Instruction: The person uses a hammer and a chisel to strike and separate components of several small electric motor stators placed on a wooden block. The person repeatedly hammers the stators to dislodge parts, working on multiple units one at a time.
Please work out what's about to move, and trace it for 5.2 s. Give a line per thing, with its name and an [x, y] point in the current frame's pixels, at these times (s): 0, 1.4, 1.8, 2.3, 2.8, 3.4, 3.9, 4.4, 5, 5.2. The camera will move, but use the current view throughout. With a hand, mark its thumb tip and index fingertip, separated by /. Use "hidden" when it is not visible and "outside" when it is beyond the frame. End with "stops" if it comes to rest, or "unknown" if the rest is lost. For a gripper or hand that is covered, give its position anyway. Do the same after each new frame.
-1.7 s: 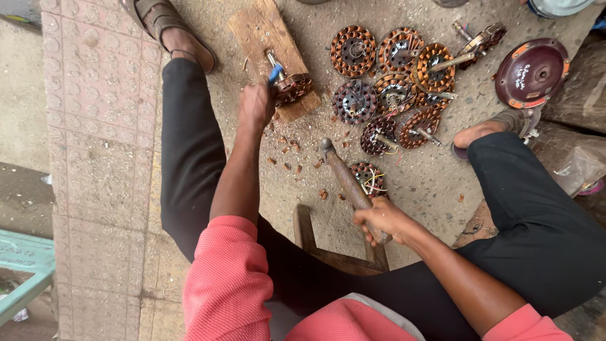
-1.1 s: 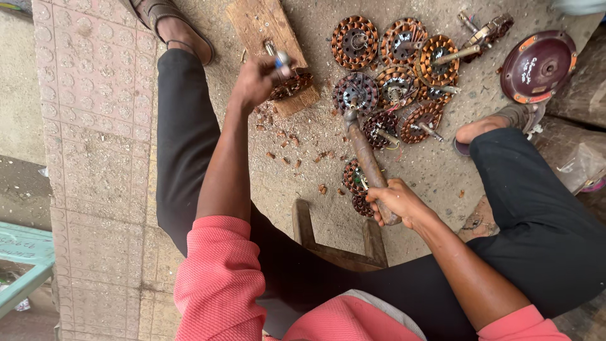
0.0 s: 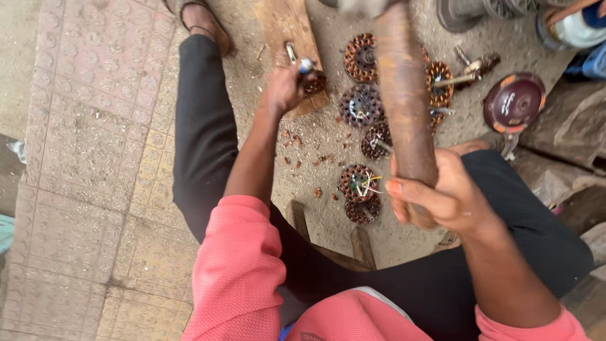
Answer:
wooden-handled hammer: [405, 99] [371, 123] [353, 133] [364, 139] [347, 115] [365, 153] [367, 167] [350, 127] [373, 171] [371, 161]
blue-handled chisel: [302, 72] [306, 66] [298, 58] [306, 73] [306, 71] [307, 57] [305, 54] [313, 77] [301, 50] [304, 67]
left hand: [309, 73]/[311, 68] [310, 69]/[305, 68] [302, 64]/[302, 62] [303, 73]/[312, 59] [309, 80]/[312, 59] [306, 80]/[307, 66] [313, 62]/[304, 62] [310, 82]/[312, 70] [311, 59]/[302, 55] [315, 78]/[306, 66]
right hand: [394, 186]/[399, 187] [351, 152]/[351, 153] [350, 155]/[352, 157] [363, 176]/[367, 176] [349, 168]/[354, 165] [374, 200]/[376, 199] [374, 207]/[376, 206] [346, 174]/[349, 172] [377, 210]/[378, 209] [377, 206]/[377, 205]

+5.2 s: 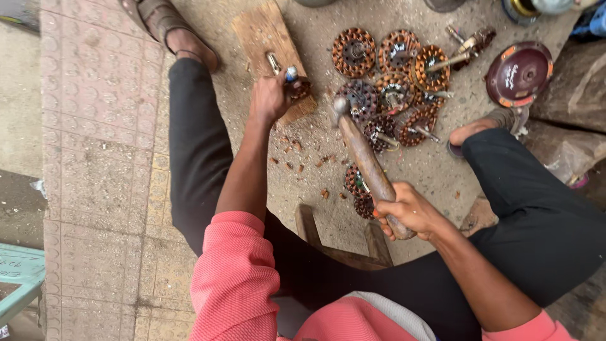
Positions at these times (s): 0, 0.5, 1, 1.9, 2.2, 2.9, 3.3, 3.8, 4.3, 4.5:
wooden-handled hammer: [365, 163] [334, 125] [344, 157] [334, 118] [361, 96] [353, 175] [343, 187] [358, 181] [356, 181] [359, 177]
blue-handled chisel: [289, 78] [289, 82] [301, 90] [297, 88] [299, 86] [287, 79] [269, 84] [281, 69] [277, 76] [279, 83]
left hand: [302, 86]/[292, 76] [293, 90]/[296, 71] [299, 91]/[302, 69] [300, 95]/[294, 77] [293, 99]/[294, 80] [297, 81]/[290, 78] [280, 103]/[260, 90] [282, 58]/[278, 56] [288, 81]/[288, 79] [284, 89]/[288, 86]
right hand: [377, 208]/[378, 207] [335, 178]/[339, 175] [341, 181]/[346, 175] [345, 162]/[349, 162] [355, 174]/[358, 164] [361, 207]/[366, 210] [361, 213]/[367, 216] [371, 206]/[378, 208] [373, 208]/[376, 208] [367, 203]/[371, 204]

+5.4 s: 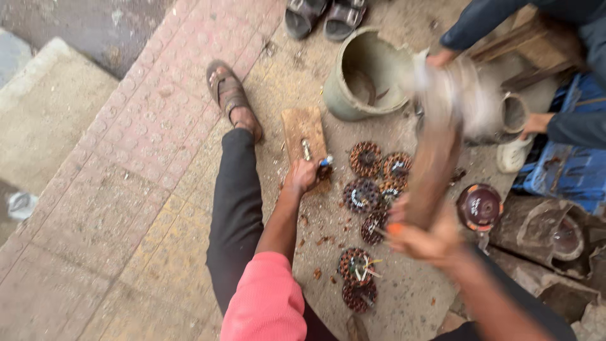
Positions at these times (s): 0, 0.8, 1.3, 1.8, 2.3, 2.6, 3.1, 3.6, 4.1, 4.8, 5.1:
wooden-handled hammer: [436, 156] [353, 258] [380, 206] [370, 180] [352, 244] [358, 256] [398, 188] [403, 171] [407, 178] [349, 192] [379, 177]
blue-handled chisel: [322, 165] [309, 152] [311, 157] [316, 160] [310, 151] [299, 144] [310, 159] [313, 163] [312, 163] [309, 157] [307, 164]
left hand: [317, 172]/[323, 157] [318, 157]/[312, 152] [314, 160]/[314, 154] [309, 169]/[317, 153] [306, 163]/[309, 158] [309, 152]/[303, 150] [308, 165]/[309, 154] [309, 168]/[314, 156] [300, 164]/[312, 155] [298, 166]/[309, 152] [297, 166]/[307, 156]
right hand: [382, 222]/[387, 212] [356, 286]/[357, 284] [388, 254]/[383, 226] [384, 234]/[387, 226] [364, 281]/[368, 271] [362, 284]/[362, 281] [415, 260]/[410, 248] [410, 230]/[404, 221] [405, 238]/[401, 230] [347, 238]/[351, 233] [375, 232]/[372, 226]

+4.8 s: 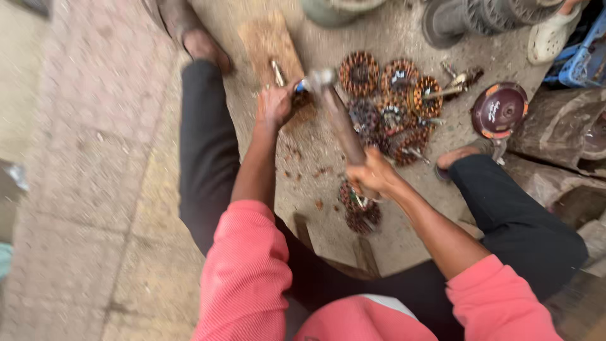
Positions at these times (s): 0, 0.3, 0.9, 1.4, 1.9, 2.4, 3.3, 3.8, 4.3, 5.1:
wooden-handled hammer: [344, 128] [375, 107] [339, 124] [323, 116] [351, 184] [338, 189] [344, 178] [342, 179] [341, 179] [370, 171]
blue-handled chisel: [299, 88] [298, 98] [295, 92] [288, 89] [235, 50] [258, 81] [294, 107] [305, 97] [309, 109] [311, 115]
copper-wound stator with shaft: [299, 99] [299, 99] [299, 99] [299, 99] [299, 99] [294, 106] [323, 124] stops
wooden block: [276, 70] [276, 70] [276, 70] [276, 70] [276, 70] [276, 70] [314, 95] stops
left hand: [288, 102]/[298, 83] [287, 101]/[296, 87] [294, 101]/[292, 90] [282, 94]/[286, 88] [246, 49]/[250, 53] [273, 95]/[258, 87] [303, 120]/[294, 113] [310, 108]/[309, 99] [322, 110]/[320, 109] [322, 115]/[318, 113]
right hand: [344, 180]/[348, 174] [371, 174]/[369, 167] [351, 171]/[351, 164] [338, 164]/[337, 159] [350, 209]/[353, 215] [340, 218]/[344, 217] [340, 199]/[343, 203] [338, 199]/[336, 203] [336, 199]/[334, 203] [368, 200]/[372, 201]

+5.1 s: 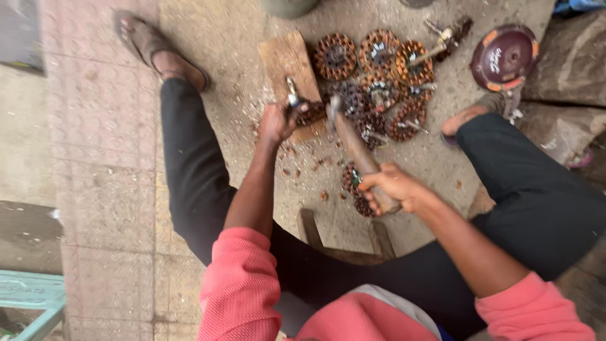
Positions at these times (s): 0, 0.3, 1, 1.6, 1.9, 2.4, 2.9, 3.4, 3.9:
wooden-handled hammer: [358, 152] [380, 130] [350, 134] [369, 171] [355, 177] [337, 165] [334, 163] [331, 165] [355, 150]
blue-handled chisel: [293, 103] [299, 101] [310, 108] [302, 89] [270, 77] [293, 97] [301, 93] [303, 89] [302, 95]
left hand: [304, 101]/[301, 100] [305, 97]/[306, 95] [309, 110]/[313, 101] [300, 101]/[299, 91] [281, 86]/[283, 80] [290, 108]/[287, 107] [307, 97]/[308, 95] [310, 93]/[305, 95] [306, 97]/[307, 84]
right hand: [360, 182]/[366, 183] [399, 192]/[399, 187] [378, 196]/[378, 190] [374, 206]/[376, 206] [359, 209]/[361, 210] [333, 179]/[338, 183] [330, 181]/[332, 185] [326, 184]/[328, 189] [352, 183]/[361, 185]

